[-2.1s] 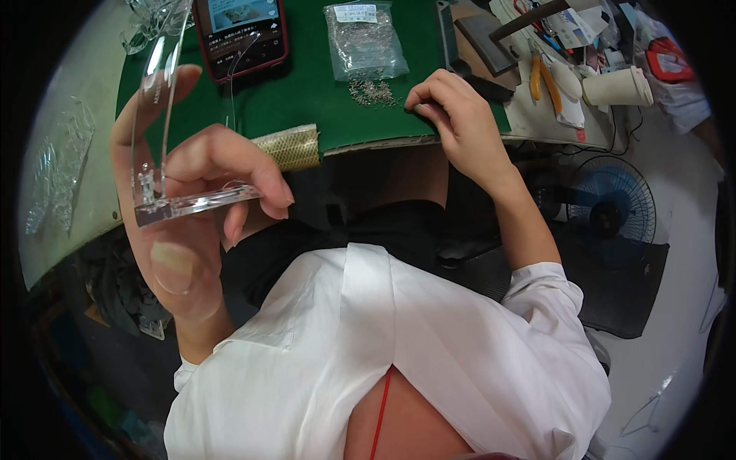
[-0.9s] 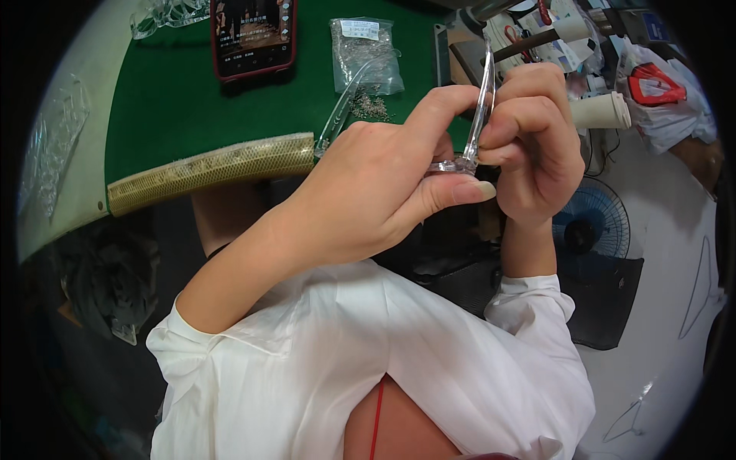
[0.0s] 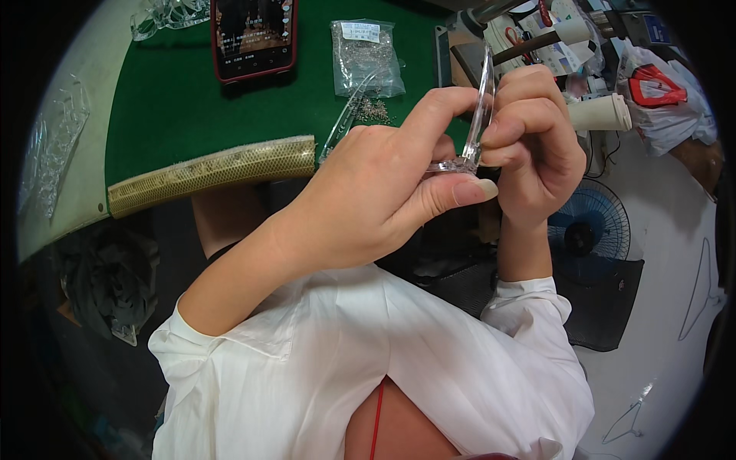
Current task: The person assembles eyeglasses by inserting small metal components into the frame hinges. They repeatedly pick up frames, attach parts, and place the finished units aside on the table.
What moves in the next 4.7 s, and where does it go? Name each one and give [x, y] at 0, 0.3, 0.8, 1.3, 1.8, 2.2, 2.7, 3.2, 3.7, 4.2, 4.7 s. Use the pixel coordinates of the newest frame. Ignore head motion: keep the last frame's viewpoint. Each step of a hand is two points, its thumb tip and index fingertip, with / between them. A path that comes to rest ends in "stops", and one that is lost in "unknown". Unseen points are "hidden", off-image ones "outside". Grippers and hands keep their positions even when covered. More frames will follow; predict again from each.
clear eyeglass frame: [454, 164] [454, 166] [454, 165] [456, 162] [453, 164] [448, 152] [448, 144] [447, 142] [444, 137] [481, 91] [487, 101]
left hand: [467, 189]/[466, 98] [464, 185]/[466, 92] [474, 188]/[463, 93] [477, 185]/[469, 89] [477, 185]/[462, 89] [479, 168]/[465, 84] [481, 162]/[464, 80] [480, 160]/[460, 78] [478, 155]/[461, 77] [519, 104]/[483, 23] [520, 117]/[497, 41]
right hand: [472, 151]/[489, 130] [470, 150]/[486, 128] [478, 145]/[488, 121] [473, 152]/[487, 129] [470, 146]/[491, 127] [506, 241]/[478, 111] [471, 215]/[471, 89] [480, 243]/[473, 91] [467, 194]/[485, 91] [513, 117]/[531, 66] [509, 114]/[512, 66]

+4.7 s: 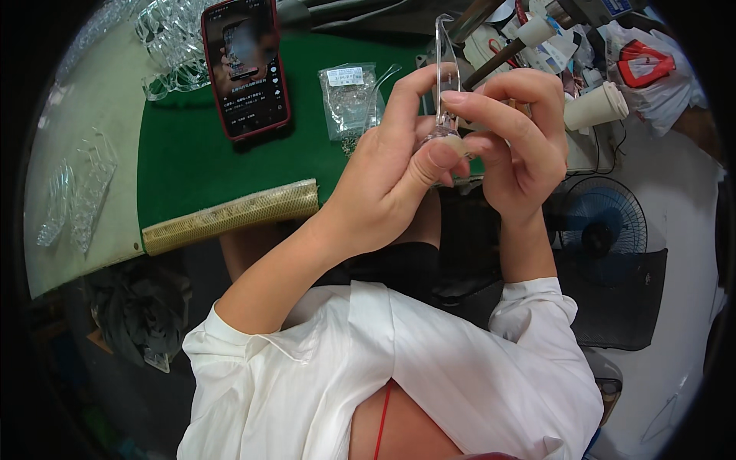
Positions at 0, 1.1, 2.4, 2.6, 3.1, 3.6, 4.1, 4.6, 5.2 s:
clear eyeglass frame: [439, 132] [506, 77] [437, 98] [124, 260] [92, 221] hidden hidden hidden hidden
clear eyeglass frame: hidden hidden hidden hidden hidden hidden [112, 162] [185, 185] [213, 197]
left hand: [458, 143]/[448, 70] [490, 99]/[475, 92] [424, 110]/[428, 99] [102, 265]/[118, 250] [79, 236]/[98, 235] [169, 68]/[169, 55] [51, 125]/[88, 104] [207, 183]/[190, 125] [241, 195]/[208, 122]
right hand: [462, 138]/[459, 92] [541, 67]/[519, 52] unknown

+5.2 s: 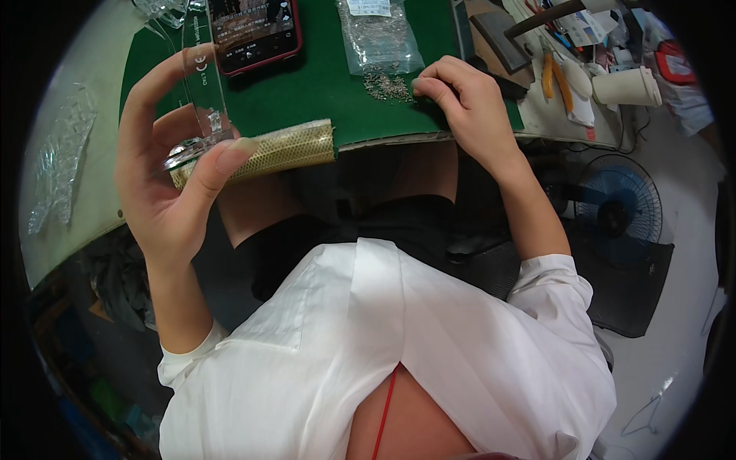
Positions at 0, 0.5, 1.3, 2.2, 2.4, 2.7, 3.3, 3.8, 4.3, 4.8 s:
clear eyeglass frame: [198, 147] [213, 159] [458, 151] [457, 148] [455, 147] [458, 148] [467, 141] [467, 137] [491, 100] [572, 22]
left hand: [234, 140]/[192, 52] [253, 157]/[203, 42] [475, 183]/[477, 66] [481, 184]/[479, 67] [478, 179]/[478, 65] [484, 181]/[483, 68] [489, 178]/[485, 63] [491, 176]/[489, 62] [499, 123]/[502, 17] [558, 47]/[560, 39]
right hand: [417, 92]/[423, 86] [416, 97]/[426, 95] [490, 131]/[508, 111] [493, 126]/[509, 105] [493, 121]/[511, 100] [495, 125]/[512, 104] [506, 119]/[519, 101] [505, 123]/[520, 103] [538, 119]/[519, 62] [616, 36]/[596, 17]

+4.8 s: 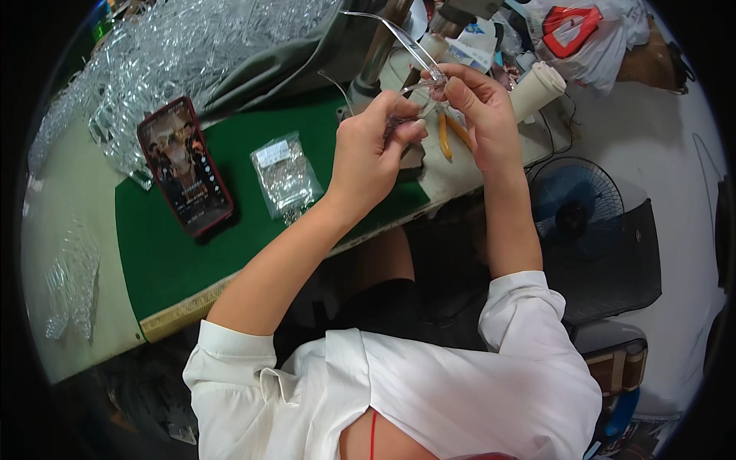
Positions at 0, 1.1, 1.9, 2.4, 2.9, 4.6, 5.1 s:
clear eyeglass frame: [414, 94] [390, 95] [194, 312] [209, 307] [212, 303] [347, 257] [344, 256]
left hand: [413, 124]/[413, 116] [396, 99]/[401, 80] [193, 308]/[185, 228] [196, 319]/[183, 217] [211, 316]/[186, 212] [360, 265]/[329, 190] [361, 265]/[331, 193]

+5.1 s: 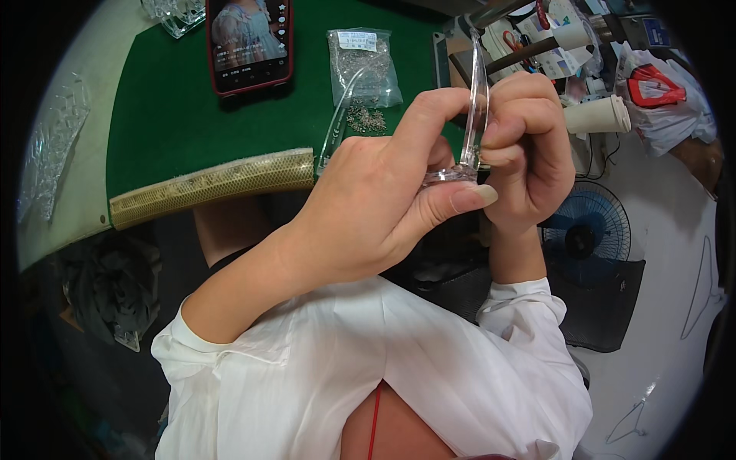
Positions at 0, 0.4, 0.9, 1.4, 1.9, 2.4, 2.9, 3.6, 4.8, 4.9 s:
clear eyeglass frame: [449, 175] [446, 175] [449, 177] [449, 176] [447, 170] [455, 152] [511, 87] [554, 58] [142, 157] [54, 251]
left hand: [470, 194]/[459, 100] [459, 190]/[457, 96] [463, 195]/[462, 97] [473, 199]/[461, 107] [476, 193]/[459, 100] [487, 170]/[467, 80] [503, 106]/[499, 71] [549, 78]/[524, 68] [106, 161]/[135, 142] [40, 250]/[52, 230]
right hand: [475, 146]/[486, 126] [469, 145]/[482, 125] [466, 145]/[486, 132] [468, 151]/[487, 136] [463, 151]/[484, 137] [477, 127]/[500, 120] [548, 91]/[525, 75] [582, 55]/[575, 48] [550, 119]/[565, 106] [519, 126]/[530, 111]

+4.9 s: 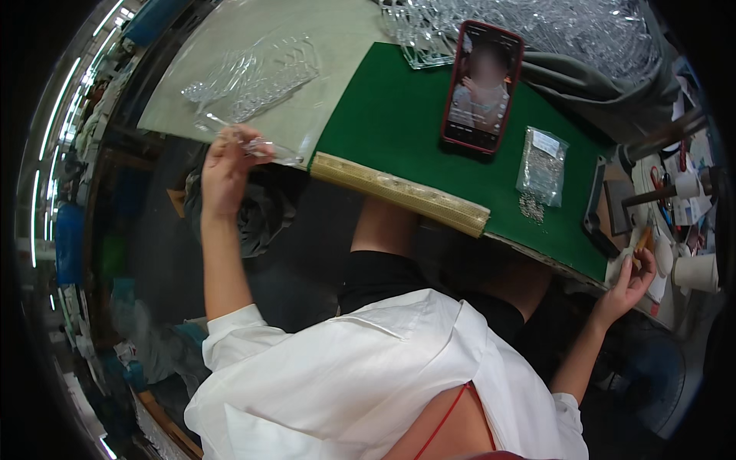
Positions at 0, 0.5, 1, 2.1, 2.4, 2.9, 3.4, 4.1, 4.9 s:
clear eyeglass frame: [253, 147] [254, 112] hidden hidden hidden hidden hidden hidden hidden
nested stack of clear eyeglass frames: [274, 80] [274, 80] [301, 75] hidden hidden hidden hidden hidden hidden
tangled bunch of clear eyeglass frames: hidden hidden hidden [414, 5] [414, 5] [414, 5] [417, 16] [370, 59] [400, 59]
left hand: [240, 136]/[260, 133] [248, 117]/[257, 129] [259, 111]/[284, 84] [402, 36]/[490, 20] [409, 29]/[492, 13] outside outside/[413, 7] [359, 139]/[383, 137] [341, 128]/[368, 90]
right hand: [635, 256]/[647, 246] [609, 235]/[613, 228] [603, 225]/[602, 220] [590, 227]/[591, 221] [592, 232]/[592, 225] outside outside outside [561, 150]/[549, 115]

